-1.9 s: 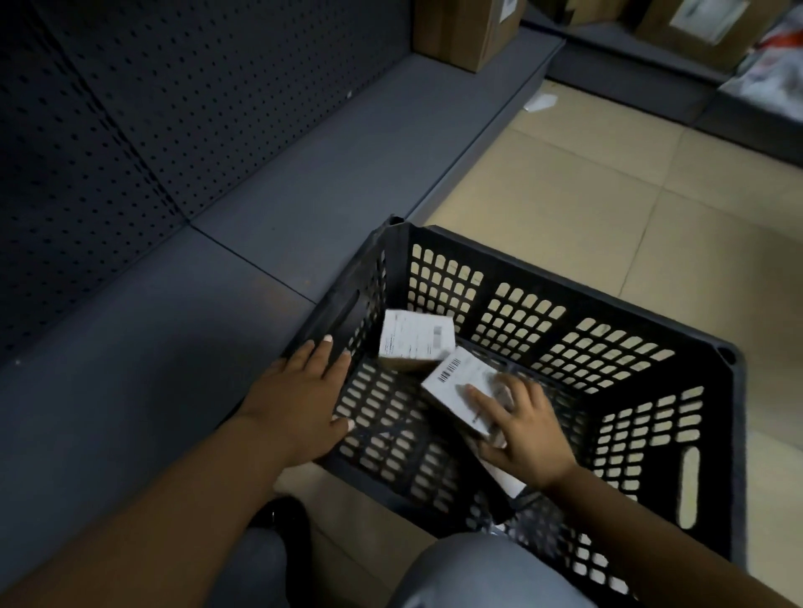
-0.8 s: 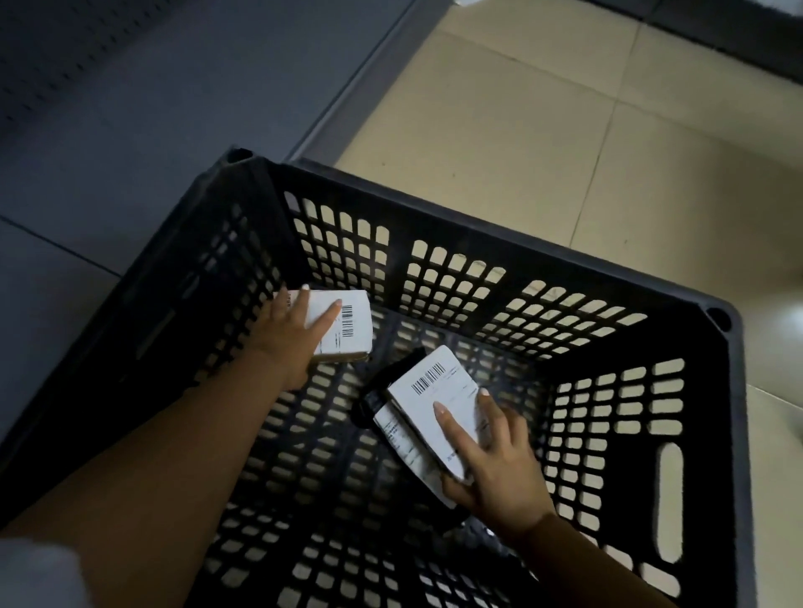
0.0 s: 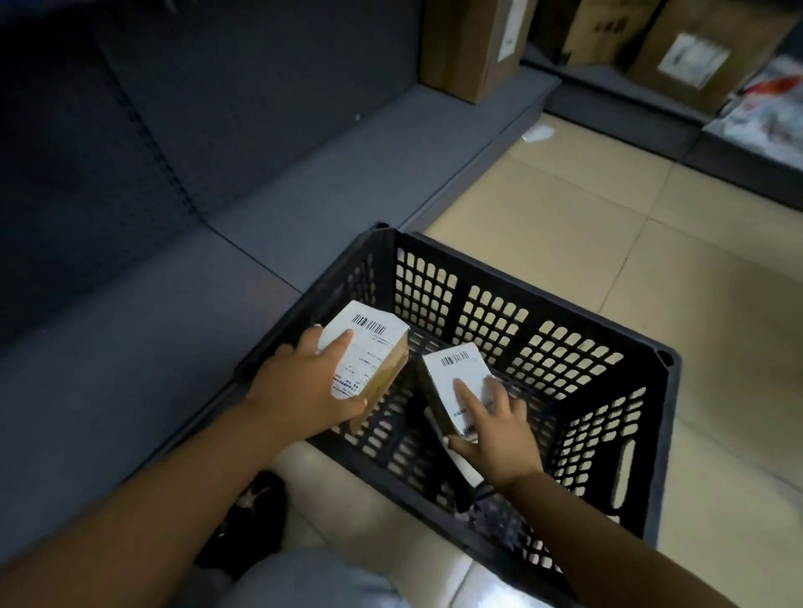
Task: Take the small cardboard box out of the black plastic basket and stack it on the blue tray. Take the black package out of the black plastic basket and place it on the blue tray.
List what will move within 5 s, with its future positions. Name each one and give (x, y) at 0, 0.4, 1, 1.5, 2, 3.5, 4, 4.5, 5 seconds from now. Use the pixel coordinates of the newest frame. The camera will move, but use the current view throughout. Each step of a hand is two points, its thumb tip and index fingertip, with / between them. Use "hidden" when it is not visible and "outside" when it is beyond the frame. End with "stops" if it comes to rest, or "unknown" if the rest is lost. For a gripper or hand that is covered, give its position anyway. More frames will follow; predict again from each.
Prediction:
small cardboard box with white label: (364, 357) (55, 291) hidden hidden hidden hidden hidden hidden hidden
small cardboard box with white label: (459, 389) (362, 309) hidden hidden hidden hidden hidden hidden hidden
left hand: (370, 396)/(351, 320) (85, 416)/outside unknown
right hand: (447, 435)/(460, 379) (334, 411)/(371, 280) unknown

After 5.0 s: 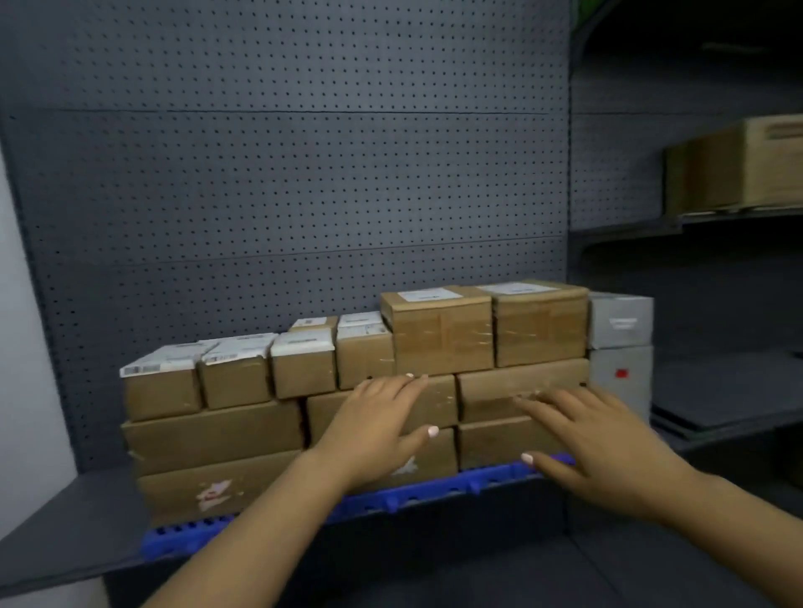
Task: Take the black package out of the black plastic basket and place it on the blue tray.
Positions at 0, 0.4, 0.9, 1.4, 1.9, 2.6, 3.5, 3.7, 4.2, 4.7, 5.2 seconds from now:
black plastic package with white label: hidden hidden outside outside outside outside (356, 408) (286, 386) (243, 300) (229, 295) (241, 328)
left hand: (440, 420)/(434, 365) (656, 536)/(631, 469) outside outside outside outside/(762, 590) (316, 451)/(284, 359) (250, 437)/(206, 349) (216, 328)/(174, 266) (206, 309)/(184, 274) (207, 335)/(212, 314)
right hand: (521, 448)/(525, 412) outside/(781, 538) outside outside outside outside (398, 472)/(374, 370) (327, 440)/(313, 353) (280, 327)/(277, 270) (273, 300)/(257, 273) (283, 319)/(263, 312)

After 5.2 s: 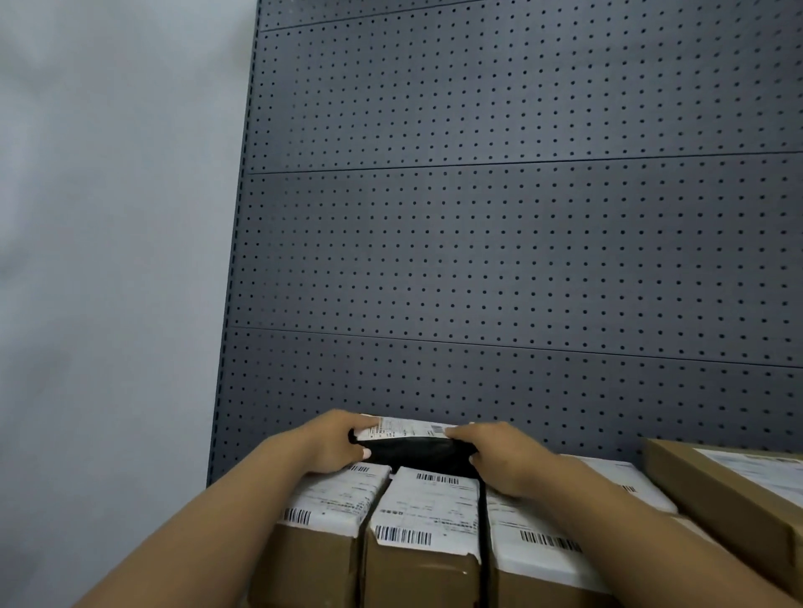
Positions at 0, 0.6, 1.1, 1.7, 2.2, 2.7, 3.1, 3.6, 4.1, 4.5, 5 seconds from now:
left hand: (368, 446)/(378, 412) (403, 441)/(391, 403) (424, 476)/(406, 459) (476, 504)/(459, 453) (505, 607)/(473, 489) outside/(457, 478) outside/(256, 567) outside/(240, 564) outside/(234, 566) outside/(233, 565) outside/(274, 519)
right hand: (477, 446)/(445, 425) (483, 467)/(469, 425) (493, 485)/(483, 481) (559, 501)/(550, 473) outside/(595, 536) outside/(577, 499) outside/(411, 481) outside/(401, 491) (394, 607)/(400, 487) (404, 593)/(402, 489) (461, 575)/(469, 457)

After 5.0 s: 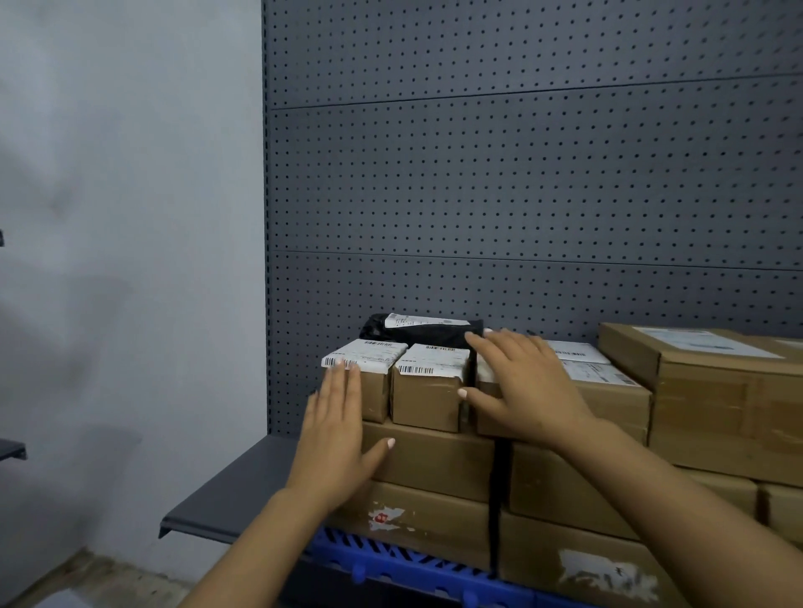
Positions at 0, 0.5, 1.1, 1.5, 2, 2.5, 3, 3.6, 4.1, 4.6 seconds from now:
left hand: (397, 430)/(344, 358) (458, 409)/(435, 348) (504, 403)/(484, 331) (557, 409)/(538, 341) (644, 423)/(619, 356) (645, 427)/(625, 361) (756, 396)/(729, 302) (764, 376)/(756, 345) (786, 386)/(766, 345) outside
right hand: (458, 383)/(465, 323) (520, 405)/(522, 358) (564, 419)/(566, 355) (595, 385)/(588, 328) (736, 402)/(736, 342) (745, 372)/(736, 345) outside outside outside outside

